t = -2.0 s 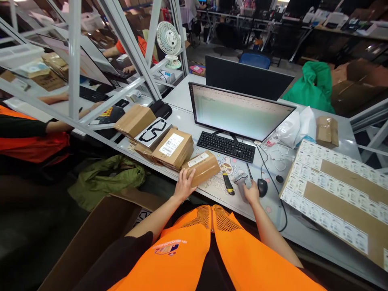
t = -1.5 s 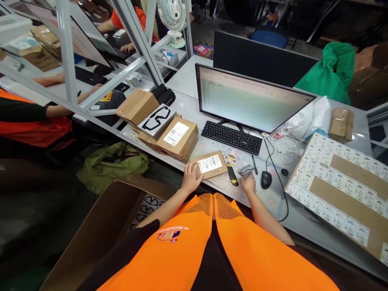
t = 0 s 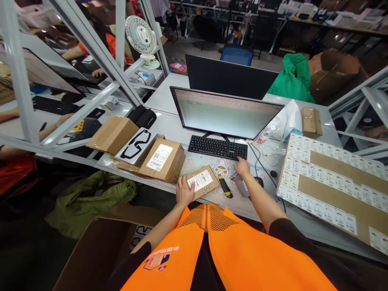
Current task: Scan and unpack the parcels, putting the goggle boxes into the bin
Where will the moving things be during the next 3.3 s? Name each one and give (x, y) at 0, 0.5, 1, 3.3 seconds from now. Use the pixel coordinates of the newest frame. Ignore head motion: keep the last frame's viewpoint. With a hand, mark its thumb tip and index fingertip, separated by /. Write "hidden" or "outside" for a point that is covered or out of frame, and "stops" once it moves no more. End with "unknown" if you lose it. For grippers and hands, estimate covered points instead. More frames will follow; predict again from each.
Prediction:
left hand: (192, 181)/(186, 175) (194, 183)/(186, 176) (191, 190)/(191, 190) (198, 177)/(198, 170)
right hand: (237, 163)/(238, 158) (228, 161)/(229, 156) unknown

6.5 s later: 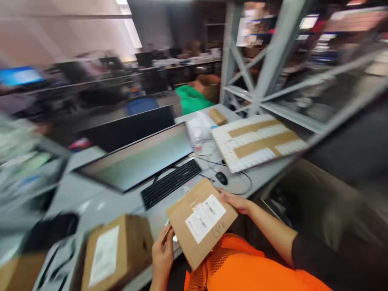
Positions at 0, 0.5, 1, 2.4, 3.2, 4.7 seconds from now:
grey handheld barcode scanner: (210, 184) (210, 184) (210, 184) (209, 182) (207, 200) (211, 182)
white goggle box with black goggle print: hidden (209, 265) (167, 256) (164, 199) (158, 206) outside

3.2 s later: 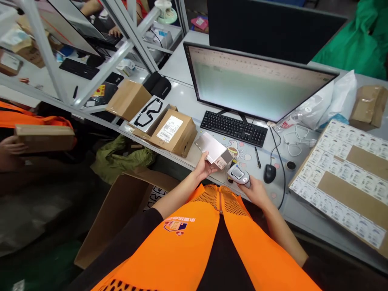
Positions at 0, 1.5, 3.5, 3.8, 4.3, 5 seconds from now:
grey handheld barcode scanner: (239, 175) (243, 160) hidden (243, 156) (245, 160) (249, 148)
white goggle box with black goggle print: (213, 150) (96, 114) hidden hidden (121, 117) (121, 117)
taped cardboard parcel with white and blue label: (129, 99) (129, 99) (137, 106) (129, 102) (180, 114) (212, 161)
left hand: (209, 151)/(216, 155) (123, 128)/(107, 121) (140, 117)/(122, 103) (134, 116)/(106, 97) (179, 155)/(148, 113) (203, 176)/(209, 168)
right hand: (239, 184)/(239, 177) (243, 166)/(256, 165) (239, 143)/(241, 142) (249, 161)/(258, 155) (244, 170)/(253, 163) (250, 157)/(256, 161)

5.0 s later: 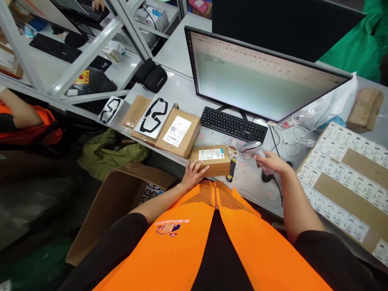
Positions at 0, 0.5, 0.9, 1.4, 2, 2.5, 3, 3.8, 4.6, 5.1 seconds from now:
grey handheld barcode scanner: (255, 151) (234, 142) (251, 152) (247, 160) (250, 166) stops
yellow and black utility knife: (232, 169) (232, 169) (232, 169) (232, 169) (232, 169) (231, 175) (233, 174) (239, 172) (237, 180) (245, 195)
taped cardboard parcel with white and blue label: (211, 160) (210, 163) (211, 160) (209, 160) (208, 159) (209, 164) (215, 168) (214, 167) (215, 170) (216, 166)
left hand: (201, 175)/(208, 167) (200, 174)/(209, 169) (201, 176)/(208, 163) (203, 174)/(200, 157) (202, 174)/(200, 156) (205, 183)/(201, 160) (201, 178)/(202, 160) (201, 179)/(208, 156) (200, 180)/(211, 159) (215, 190)/(210, 176)
right hand: (252, 158)/(257, 161) (236, 151)/(239, 151) (250, 158)/(251, 159) (248, 161)/(258, 158) (242, 141)/(245, 137) (227, 164)/(235, 155) unknown

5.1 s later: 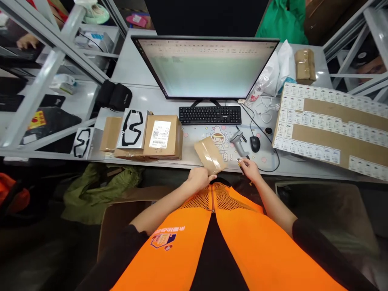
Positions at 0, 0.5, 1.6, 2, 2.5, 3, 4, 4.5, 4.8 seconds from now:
yellow and black utility knife: (244, 168) (241, 173) (230, 153) (215, 155) (253, 157) (226, 142) (219, 138) stops
taped cardboard parcel with white and blue label: (210, 155) (212, 159) (210, 160) (194, 159) (211, 159) (212, 160) (208, 167) (209, 161) (210, 155)
left hand: (216, 174)/(207, 166) (216, 172)/(217, 149) (204, 163)/(190, 149) (201, 163)/(193, 156) (201, 162)/(193, 157) (208, 169)/(209, 161) (209, 183)/(210, 173) (211, 179)/(211, 177) (198, 169)/(205, 169)
right hand: (239, 160)/(239, 163) (233, 160)/(234, 161) (224, 155)/(225, 153) (192, 159)/(191, 158) (227, 160)/(228, 159) (216, 137)/(217, 136) (213, 161)/(209, 151) (213, 143)/(215, 140) (217, 162)/(212, 165)

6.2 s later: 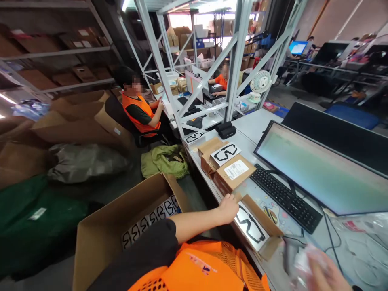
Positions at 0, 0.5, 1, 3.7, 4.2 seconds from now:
taped cardboard parcel with white and blue label: (256, 226) (255, 227) (248, 216) outside hidden
white goggle box with black goggle print: (250, 226) (254, 230) (252, 224) (258, 216) (259, 228)
left hand: (234, 213)/(235, 210) (245, 212)/(250, 213) (241, 213)/(245, 210) (260, 239)/(261, 238) (280, 256)/(283, 246)

